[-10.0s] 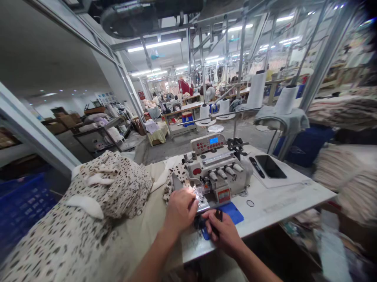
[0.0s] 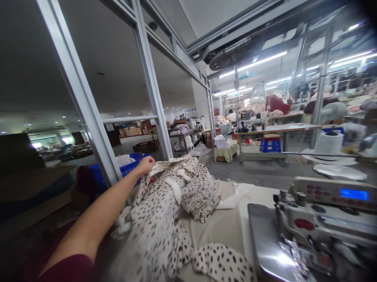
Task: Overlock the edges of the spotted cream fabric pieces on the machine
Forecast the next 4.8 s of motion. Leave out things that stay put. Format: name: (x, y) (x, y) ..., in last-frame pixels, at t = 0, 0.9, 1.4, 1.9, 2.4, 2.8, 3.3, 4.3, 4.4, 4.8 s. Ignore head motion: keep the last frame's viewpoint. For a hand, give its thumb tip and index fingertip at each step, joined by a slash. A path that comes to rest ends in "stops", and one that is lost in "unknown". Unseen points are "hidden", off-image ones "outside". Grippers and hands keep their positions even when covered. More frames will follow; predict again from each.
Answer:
spotted cream fabric garment: (162, 219) (193, 218) (182, 250) (188, 255) (189, 229) (206, 226) (210, 241) (208, 238) (210, 237) (216, 243)
black thread snips: hidden hidden hidden hidden (242, 275) outside outside outside outside outside
left hand: (160, 163)/(158, 162) (177, 166)/(184, 160) (186, 228)/(190, 230) (190, 254)/(200, 246) (215, 218)/(216, 210) (271, 241)/(276, 240) (287, 274)/(281, 260) outside/(287, 268) (299, 281)/(289, 266) (298, 267)/(296, 267)

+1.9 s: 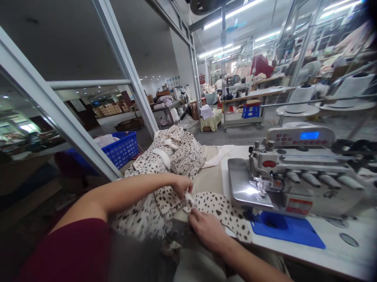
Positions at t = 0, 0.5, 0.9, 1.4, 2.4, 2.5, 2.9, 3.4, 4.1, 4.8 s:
spotted cream fabric garment: (180, 204) (178, 186) (191, 180) (195, 190) (194, 188) (195, 187) (201, 191) (205, 191) stops
black thread snips: hidden (220, 207) (265, 212) (269, 208) (270, 211) (274, 211) (282, 213) (293, 212) hidden hidden
left hand: (181, 203)/(189, 196) (200, 173)/(200, 168) (242, 180)/(246, 178) (251, 198)/(249, 191) (256, 202)/(252, 194) (259, 200)/(253, 193) (259, 192)/(258, 193) (261, 205)/(267, 202) (260, 206)/(268, 201) (259, 207)/(270, 195)
right hand: (195, 223)/(191, 221) (213, 201)/(210, 206) (249, 204)/(246, 206) (253, 200)/(251, 205) (254, 206)/(253, 211) (257, 204)/(257, 212) (264, 199)/(260, 205) (296, 202)/(286, 220) (281, 201)/(287, 214) (276, 196)/(278, 206)

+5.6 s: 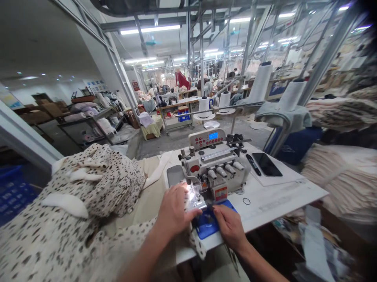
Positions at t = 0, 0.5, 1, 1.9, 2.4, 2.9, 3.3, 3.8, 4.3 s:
spotted cream fabric garment: (135, 238) (135, 242) (158, 241) (124, 268) (100, 281) outside (153, 258) (199, 237) (163, 245)
black thread snips: hidden (209, 222) (224, 217) hidden hidden hidden hidden (259, 188) hidden
left hand: (199, 210)/(189, 195) (181, 208)/(184, 202) (211, 217)/(216, 213) outside/(108, 279) (4, 281)/outside outside outside (217, 235)/(217, 238) (221, 264)/(221, 246)
right hand: (216, 210)/(211, 213) (204, 218)/(204, 226) (209, 217)/(210, 214) (183, 254)/(181, 244) unknown

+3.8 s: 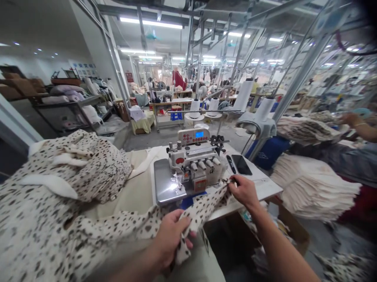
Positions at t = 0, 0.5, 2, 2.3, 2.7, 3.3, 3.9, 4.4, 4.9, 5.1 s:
spotted cream fabric garment: (177, 219) (145, 223) (117, 232) (116, 230) (133, 223) (122, 222) (138, 230) (137, 233) (142, 230) (145, 229)
black thread snips: (232, 182) hidden (170, 215) (169, 217) (177, 227) (178, 202) (182, 204) (176, 207) (177, 208) (178, 209)
left hand: (192, 215)/(192, 219) (192, 237)/(194, 225) (155, 221)/(158, 222) (157, 220)/(156, 224) (91, 221)/(89, 223) (161, 204)/(164, 199) (165, 207)/(164, 201) (165, 206)/(165, 202) (165, 203)/(162, 205) (167, 203)/(161, 205)
right hand: (231, 182)/(229, 182) (193, 236)/(175, 230) (158, 217)/(163, 221) (158, 218)/(161, 222) (169, 225)/(167, 226) (167, 206)/(164, 198) (169, 205)/(174, 202) (162, 213)/(168, 212) (166, 209)/(169, 214) (167, 208)/(171, 215)

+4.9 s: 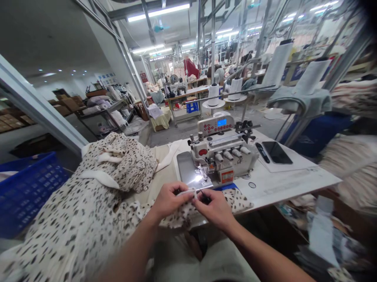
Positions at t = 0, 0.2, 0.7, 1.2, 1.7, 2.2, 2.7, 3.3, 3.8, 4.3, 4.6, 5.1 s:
spotted cream fabric garment: (174, 218) (176, 217) (184, 212) (164, 206) (165, 206) (164, 207) (165, 208) (166, 207) (160, 205) (184, 198) (170, 214) (177, 219)
black thread snips: (204, 199) (206, 200) (213, 197) (218, 191) (222, 187) hidden hidden hidden (250, 180) (231, 199) (220, 200) (231, 190)
left hand: (193, 194)/(189, 196) (194, 194)/(188, 196) (200, 193)/(196, 188) (203, 182)/(202, 185) (206, 194)/(210, 185) (207, 192)/(210, 186) (210, 197)/(211, 182) (211, 199)/(208, 182) (208, 191)/(200, 178) (182, 183)/(178, 176) (210, 202)/(212, 200) (224, 206)/(222, 205)
right hand: (194, 199)/(198, 204) (195, 199)/(200, 205) (201, 198)/(204, 205) (206, 188)/(207, 197) (221, 179)/(219, 194) (217, 182)/(222, 191) (216, 180)/(218, 187) (227, 182)/(226, 188) (252, 177)/(244, 179) (222, 193)/(217, 191) (213, 195)/(209, 191) (223, 191)/(220, 189)

